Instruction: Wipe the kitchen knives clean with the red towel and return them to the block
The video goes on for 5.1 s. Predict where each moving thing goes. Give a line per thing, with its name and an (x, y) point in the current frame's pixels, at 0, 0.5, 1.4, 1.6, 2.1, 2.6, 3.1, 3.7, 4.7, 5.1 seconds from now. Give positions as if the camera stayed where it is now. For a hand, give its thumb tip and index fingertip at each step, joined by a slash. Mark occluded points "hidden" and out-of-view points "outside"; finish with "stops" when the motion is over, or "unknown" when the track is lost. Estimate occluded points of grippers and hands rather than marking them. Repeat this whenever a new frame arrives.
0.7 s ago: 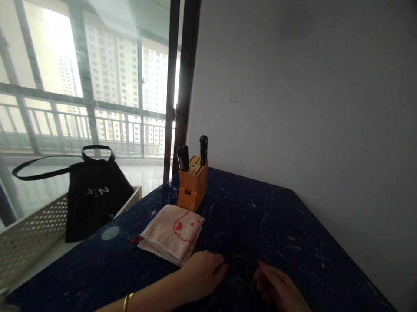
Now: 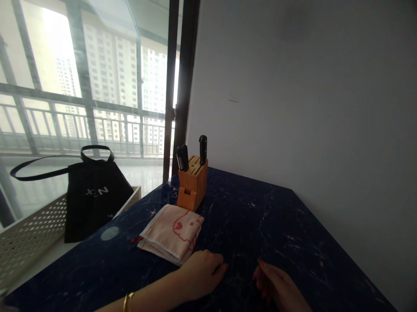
wooden knife block: (193, 185) (193, 185) (191, 185) (198, 187) (214, 193) (259, 205) (274, 209) stops
left hand: (226, 264)/(218, 275) (223, 257)/(216, 265) (224, 267)/(216, 274) (225, 269)/(217, 276) (226, 271)/(218, 277) (227, 271)/(218, 277) (227, 271)/(218, 277) (227, 270)/(218, 276) (229, 310)/(219, 311) outside
right hand: (259, 258)/(252, 277) (241, 248)/(238, 244) (191, 188)/(213, 162) unknown

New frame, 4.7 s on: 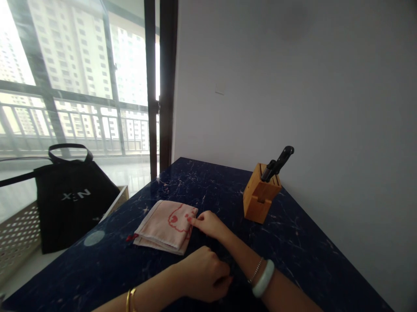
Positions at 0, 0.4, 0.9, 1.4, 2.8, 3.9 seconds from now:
pink and red towel: (166, 226) (171, 227) (239, 241) (256, 242) (262, 242) (266, 244)
left hand: (226, 281)/(218, 285) (225, 287)/(218, 291) (225, 280)/(217, 286) (226, 266)/(218, 275) (224, 255)/(216, 265) (248, 193)/(247, 188)
right hand: (189, 221)/(196, 229) (191, 226)/(194, 225) (254, 240)/(255, 243) (266, 236)/(267, 235) (239, 258)/(244, 246) (247, 248)/(252, 247)

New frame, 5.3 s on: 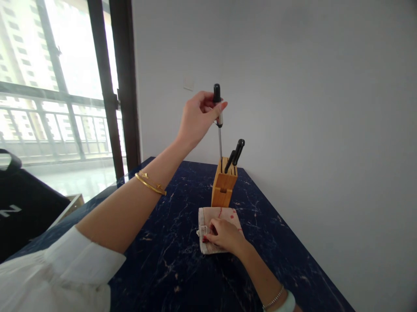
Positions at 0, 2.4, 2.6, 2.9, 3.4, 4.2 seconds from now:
pink and red towel: (220, 230) (213, 229) stops
kitchen knife with black and silver handle: (220, 128) (201, 219) (194, 209) (192, 210) (192, 216) (194, 218)
left hand: (226, 105)/(222, 101) (179, 237)/(184, 240) (176, 229)/(182, 232) (176, 227)/(181, 231) (181, 233)/(181, 238) (182, 238)/(183, 241)
right hand: (206, 236)/(212, 234) (205, 218)/(202, 221) (202, 225)/(199, 221) (203, 226)/(201, 225) (203, 215)/(203, 216) (203, 217)/(199, 209)

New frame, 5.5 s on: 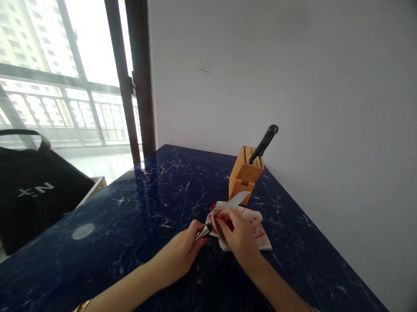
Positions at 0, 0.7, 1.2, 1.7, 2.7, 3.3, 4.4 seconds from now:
right hand: (220, 217)/(217, 219) (221, 216)/(218, 217) (223, 215)/(220, 215) (219, 220)/(216, 222) (224, 217)/(220, 217) (237, 205)/(235, 205) (249, 198)/(248, 198)

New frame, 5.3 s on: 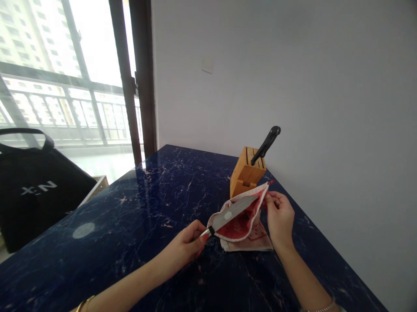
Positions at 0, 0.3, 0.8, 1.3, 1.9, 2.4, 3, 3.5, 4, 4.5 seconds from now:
pink and red towel: (242, 220) (239, 219) (241, 227) (240, 226) (240, 226) (241, 227) (237, 223) (238, 219) (236, 218) (233, 226)
kitchen knife with black and silver handle: (227, 216) (216, 209) (220, 214) (219, 215) (219, 210) (218, 212) (221, 223) (217, 214) (207, 206) (212, 213)
left hand: (210, 232)/(206, 239) (205, 226)/(204, 232) (208, 239)/(208, 238) (209, 240)/(209, 238) (209, 235)/(209, 235) (209, 237)/(208, 237) (207, 244)/(209, 244) (201, 228)/(204, 222) (194, 221)/(194, 219) (197, 229)/(198, 227)
right hand: (267, 193)/(267, 194) (259, 197)/(259, 196) (219, 220)/(216, 221) (221, 219)/(218, 219) (223, 217)/(219, 216) (227, 215)/(221, 213) (249, 200)/(247, 199) (259, 197)/(257, 195) (254, 198)/(252, 196) (232, 209)/(229, 211)

